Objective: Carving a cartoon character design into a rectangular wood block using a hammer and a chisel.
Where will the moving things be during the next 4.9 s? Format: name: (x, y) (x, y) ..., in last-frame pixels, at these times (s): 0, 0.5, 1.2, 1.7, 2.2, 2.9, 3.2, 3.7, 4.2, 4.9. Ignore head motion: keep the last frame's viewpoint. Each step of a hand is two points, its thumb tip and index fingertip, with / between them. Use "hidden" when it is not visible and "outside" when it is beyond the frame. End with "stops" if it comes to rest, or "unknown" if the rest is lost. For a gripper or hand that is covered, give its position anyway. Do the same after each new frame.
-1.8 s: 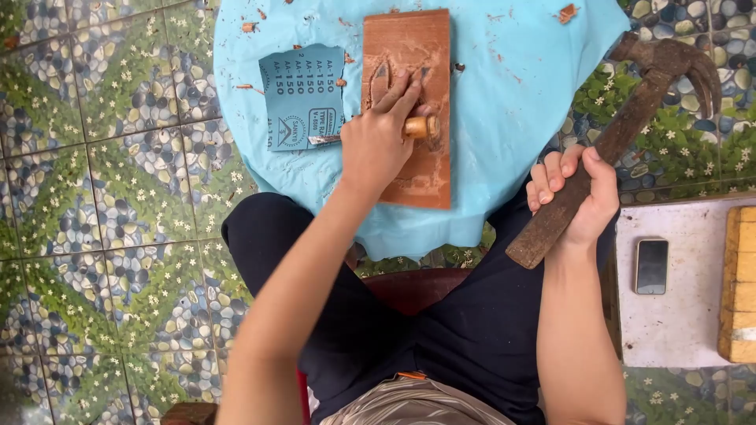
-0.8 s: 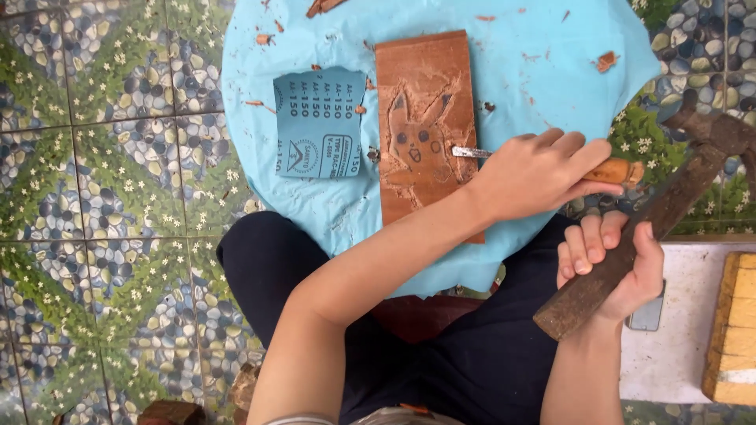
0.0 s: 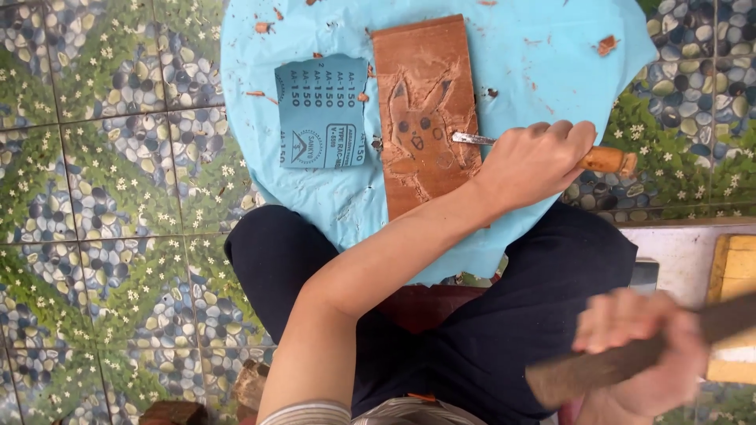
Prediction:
claw hammer with dark wooden handle: (697, 331) (721, 354) (686, 325) (704, 383) (681, 265) (670, 265) (670, 243) (660, 170) (667, 172) (667, 184)
chisel with light wooden handle: (546, 151) (547, 149) (543, 150) (545, 148) (534, 148) (533, 150) (533, 151) (549, 140) (403, 110) (502, 199)
left hand: (578, 152)/(567, 147) (576, 149)/(566, 147) (570, 144)/(560, 148) (569, 143)/(563, 145) (565, 144)/(560, 147) (548, 143)/(550, 153) (548, 149)/(554, 149) (581, 126)/(580, 133) (419, 71)/(418, 96) (552, 219)/(523, 217)
right hand: (678, 314)/(636, 339) (724, 338)/(678, 351) (666, 320)/(635, 338) (750, 388)/(700, 373) (626, 278)/(602, 293) (624, 274)/(600, 290) (632, 236)/(611, 257) (631, 162)/(600, 198) (625, 165)/(604, 166) (635, 177)/(608, 175)

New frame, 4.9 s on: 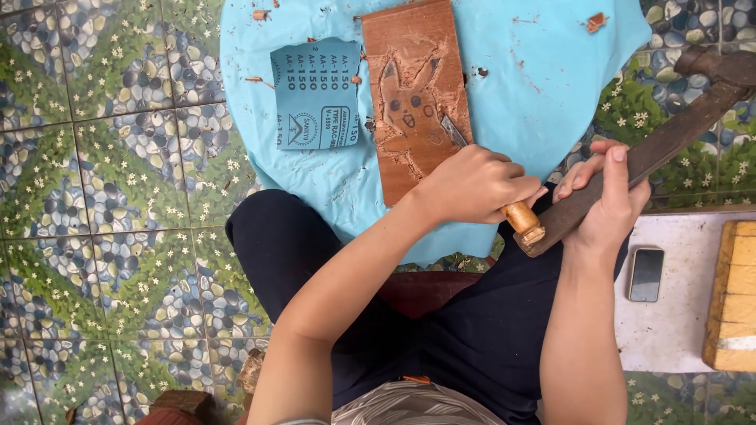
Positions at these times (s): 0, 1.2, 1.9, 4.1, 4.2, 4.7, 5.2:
claw hammer with dark wooden handle: (650, 153) (626, 134) (664, 60) outside (726, 21) (634, 133) (631, 149)
chisel with light wooden handle: (489, 175) (428, 30) (448, 22) (470, 37) (467, 36) (470, 98) (415, 190)
left hand: (537, 192)/(509, 192) outside/(417, 6) outside (494, 22)/(484, 36) (491, 19)/(479, 36) (515, 92)/(495, 77) (431, 182)/(424, 197)
right hand: (618, 147)/(593, 148) (598, 135)/(577, 142) (658, 21)/outside outside outside (600, 143)/(604, 140) (594, 163)/(600, 154)

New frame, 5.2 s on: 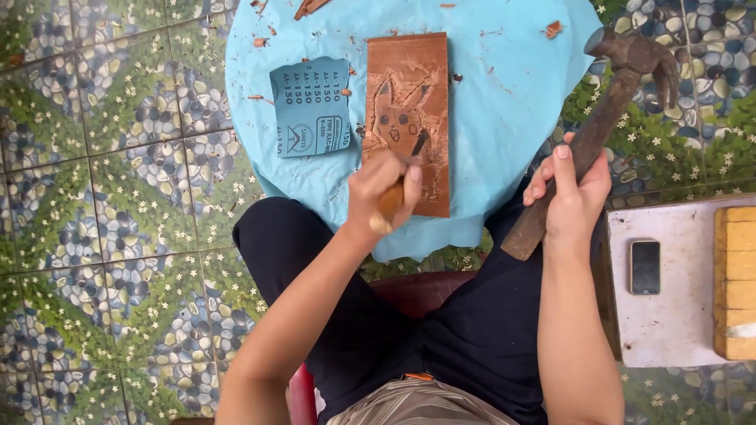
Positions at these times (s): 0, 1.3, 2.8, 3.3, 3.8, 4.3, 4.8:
claw hammer with dark wooden handle: (594, 132) (664, 214) (540, 346) (551, 313) (554, 301) (599, 234) (628, 69)
chisel with light wooden handle: (400, 179) (425, 196) (431, 191) (432, 186) (434, 183) (438, 180) (448, 177)
left hand: (414, 170)/(410, 187) (467, 198)/(436, 193) (443, 165)/(435, 196) (450, 165)/(436, 189) (453, 165)/(437, 185) (477, 179)/(461, 182) (485, 180)/(467, 183)
right hand: (563, 148)/(568, 139) (599, 232)/(603, 242) (530, 307)/(566, 325) (554, 275)/(589, 291) (564, 270)/(590, 278) (615, 246)/(612, 247) (569, 93)/(578, 123)

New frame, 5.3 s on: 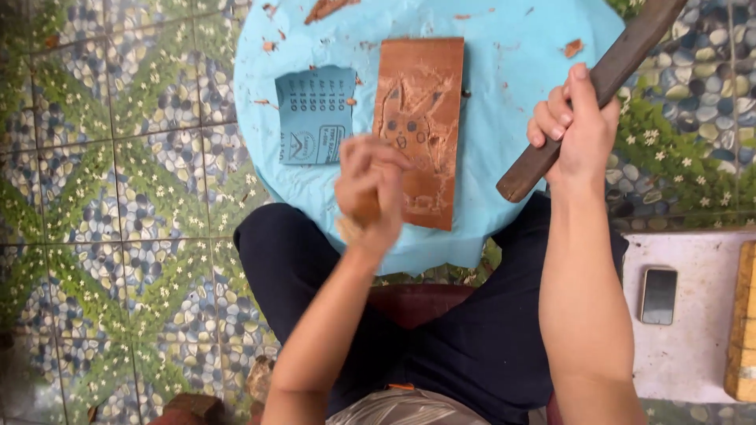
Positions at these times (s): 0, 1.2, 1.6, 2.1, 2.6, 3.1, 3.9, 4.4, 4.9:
claw hammer with dark wooden handle: (608, 73) (582, 64) (582, 72) (590, 75) (584, 71) (582, 79) (571, 89) (568, 92) (528, 98)
chisel with light wooden handle: (369, 198) (399, 142) (399, 129) (381, 123) (396, 145) (400, 156) (393, 119) (397, 127) (399, 128)
left hand: (388, 157)/(399, 191) (433, 129)/(421, 131) (425, 111)/(415, 116) (393, 123)/(418, 113) (408, 147)/(423, 129) (406, 148)/(427, 130) (401, 114)/(412, 123) (427, 137)/(413, 122) (421, 136)/(415, 122)
right hand: (578, 65)/(569, 102) (538, 67)/(540, 93) (541, 70)/(543, 98) (559, 61)/(560, 94) (547, 67)/(548, 101) (547, 72)/(553, 105) (539, 73)/(545, 101) (533, 80)/(541, 109) (482, 118)/(501, 136)

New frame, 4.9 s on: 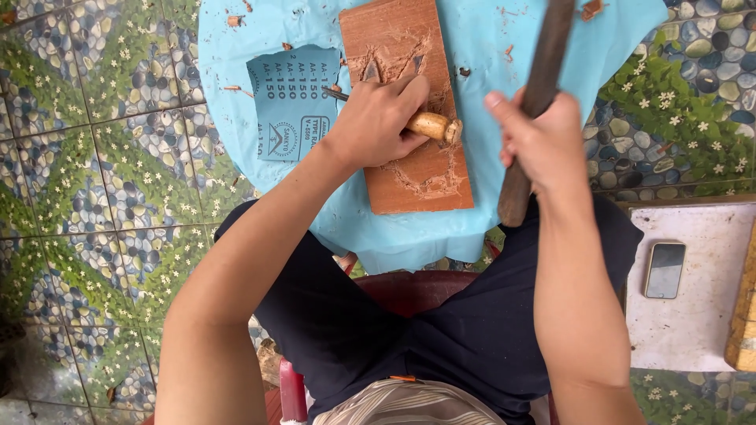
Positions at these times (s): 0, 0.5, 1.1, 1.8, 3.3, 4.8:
claw hammer with dark wooden handle: (543, 73) (482, 89) (483, 83) (492, 85) (483, 85) (481, 90)
chisel with light wooden handle: (395, 112) (396, 109) (400, 67) (397, 94) (403, 98) (398, 106)
left hand: (419, 119)/(412, 105) (426, 116)/(413, 103) (413, 69)/(425, 38) (418, 98)/(424, 103) (422, 113)/(419, 99) (423, 118)/(416, 104)
right hand: (489, 98)/(511, 119) (452, 138)/(474, 152) (451, 135)/(477, 148) (468, 141)/(481, 146) (448, 137)/(462, 143) (450, 142)/(467, 164)

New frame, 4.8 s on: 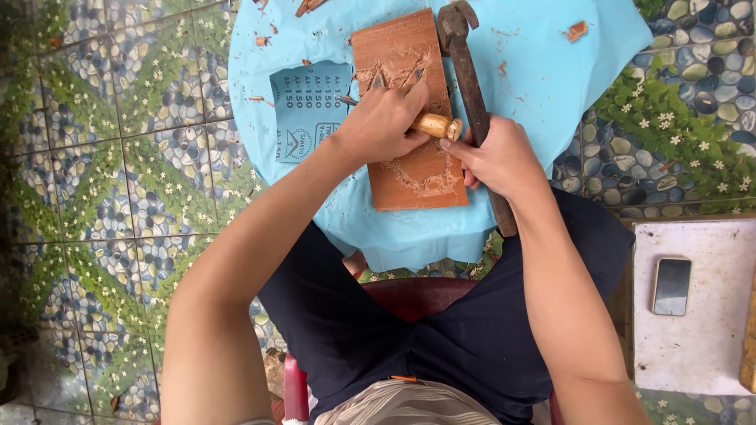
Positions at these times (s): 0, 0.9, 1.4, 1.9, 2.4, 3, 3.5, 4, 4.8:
claw hammer with dark wooden handle: (472, 97) (475, 96) (478, 95) (477, 92) (477, 96) (478, 95) (478, 98) (478, 99) (451, 291)
chisel with light wooden handle: (399, 113) (408, 17) (343, 80) (366, 76) (367, 90) (378, 115) (390, 139) (402, 139) (410, 130)
rectangular wood block with carved cartoon: (409, 113) (409, 113) (407, 112) (405, 108) (407, 109) (408, 109) (408, 110) (412, 111) (379, 146)
left hand: (422, 124)/(415, 111) outside/(415, 19) (324, 37)/(357, 32) (366, 38)/(371, 62) (361, 82)/(381, 94) (388, 143)/(392, 119) (426, 117)/(404, 147) (408, 95)/(411, 152) (441, 120)/(452, 96)
right hand: (445, 144)/(461, 163) (443, 137)/(463, 166) (450, 125)/(465, 158) (450, 124)/(464, 156) (450, 123)/(464, 158) (451, 124)/(464, 154) (454, 120)/(464, 159) (462, 125)/(474, 154) (413, 340)/(449, 397)

